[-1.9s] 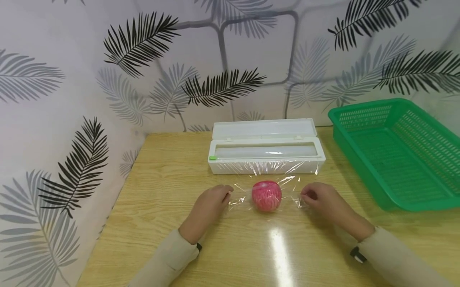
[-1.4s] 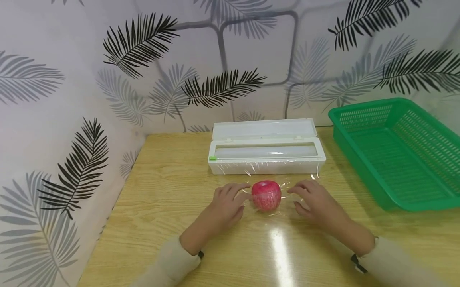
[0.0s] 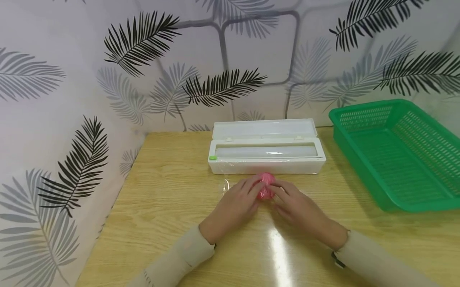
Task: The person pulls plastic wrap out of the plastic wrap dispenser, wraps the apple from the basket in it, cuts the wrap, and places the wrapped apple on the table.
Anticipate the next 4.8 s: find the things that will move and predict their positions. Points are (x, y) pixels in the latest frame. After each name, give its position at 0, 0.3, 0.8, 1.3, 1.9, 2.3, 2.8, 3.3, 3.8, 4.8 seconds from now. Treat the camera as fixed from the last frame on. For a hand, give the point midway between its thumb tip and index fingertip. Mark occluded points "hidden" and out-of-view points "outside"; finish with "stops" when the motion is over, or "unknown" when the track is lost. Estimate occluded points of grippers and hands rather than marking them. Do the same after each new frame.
red apple: (266, 187) (263, 180) (262, 179) (262, 179) (261, 176) (262, 174) (265, 168) (263, 162) (262, 161) (261, 155)
clear plastic wrap sheet: (266, 180) (263, 176) (262, 175) (262, 176) (261, 172) (262, 171) (265, 165) (263, 161) (263, 160) (261, 155)
left hand: (260, 187) (261, 180) (263, 178) (262, 176) (254, 168) (256, 165) (257, 164) (256, 164) (262, 165) (258, 155)
right hand: (268, 192) (266, 187) (265, 184) (266, 181) (262, 176) (260, 174) (262, 167) (260, 162) (259, 160) (264, 154)

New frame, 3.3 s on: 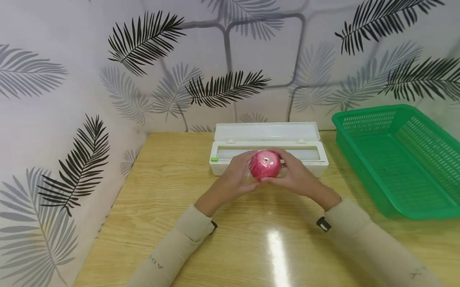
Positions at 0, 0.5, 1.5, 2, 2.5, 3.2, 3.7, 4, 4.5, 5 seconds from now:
red apple: (265, 165) (264, 164) (263, 158) (265, 150) (267, 148) stops
clear plastic wrap sheet: (265, 163) (265, 162) (263, 157) (265, 150) (267, 148) stops
left hand: (258, 167) (264, 167) (261, 157) (261, 149) (261, 147) (261, 144) (265, 151) stops
right hand: (262, 164) (262, 162) (267, 156) (269, 150) (270, 148) (270, 146) (270, 143) (270, 142) (272, 142) (276, 143)

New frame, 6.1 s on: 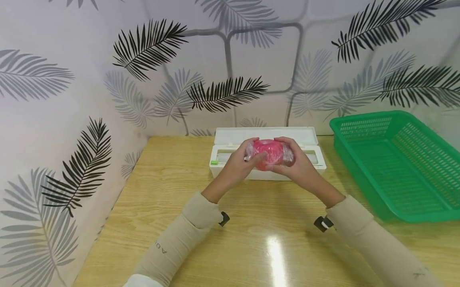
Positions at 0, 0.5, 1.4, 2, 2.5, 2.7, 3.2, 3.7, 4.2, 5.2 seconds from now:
left hand: (261, 145) (265, 152) (262, 151) (260, 144) (261, 145) (262, 145) (262, 148) (265, 152) (267, 154) (264, 150)
right hand: (269, 152) (271, 148) (274, 144) (274, 147) (270, 155) (268, 155) (269, 153) (272, 147) (274, 145) (276, 146)

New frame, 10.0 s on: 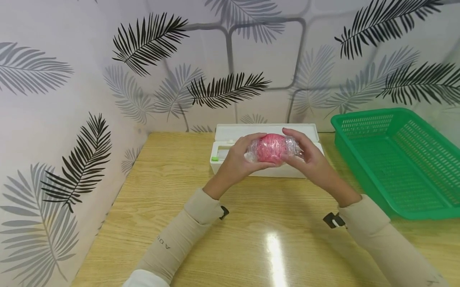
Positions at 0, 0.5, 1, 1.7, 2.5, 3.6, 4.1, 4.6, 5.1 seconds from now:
right hand: (279, 144) (275, 153) (272, 154) (275, 150) (279, 145) (278, 149) (278, 146) (281, 144) (283, 143)

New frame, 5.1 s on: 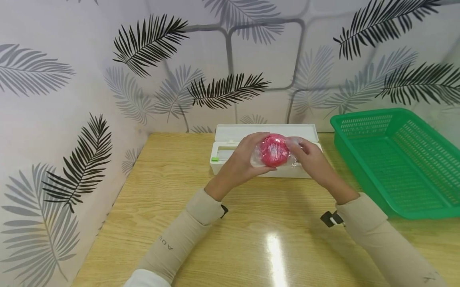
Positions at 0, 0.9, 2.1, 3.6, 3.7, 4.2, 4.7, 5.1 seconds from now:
red apple: (275, 150) (273, 141) (277, 168) (271, 192) stops
clear plastic wrap sheet: (276, 151) (275, 142) (280, 169) (272, 189) (271, 189) (270, 189) (263, 193) (263, 193)
left hand: (270, 152) (266, 143) (270, 165) (268, 189) (267, 189) (263, 183) (222, 156) (224, 158)
right hand: (283, 143) (280, 141) (284, 165) (274, 187) (274, 187) (273, 184) (255, 167) (223, 160)

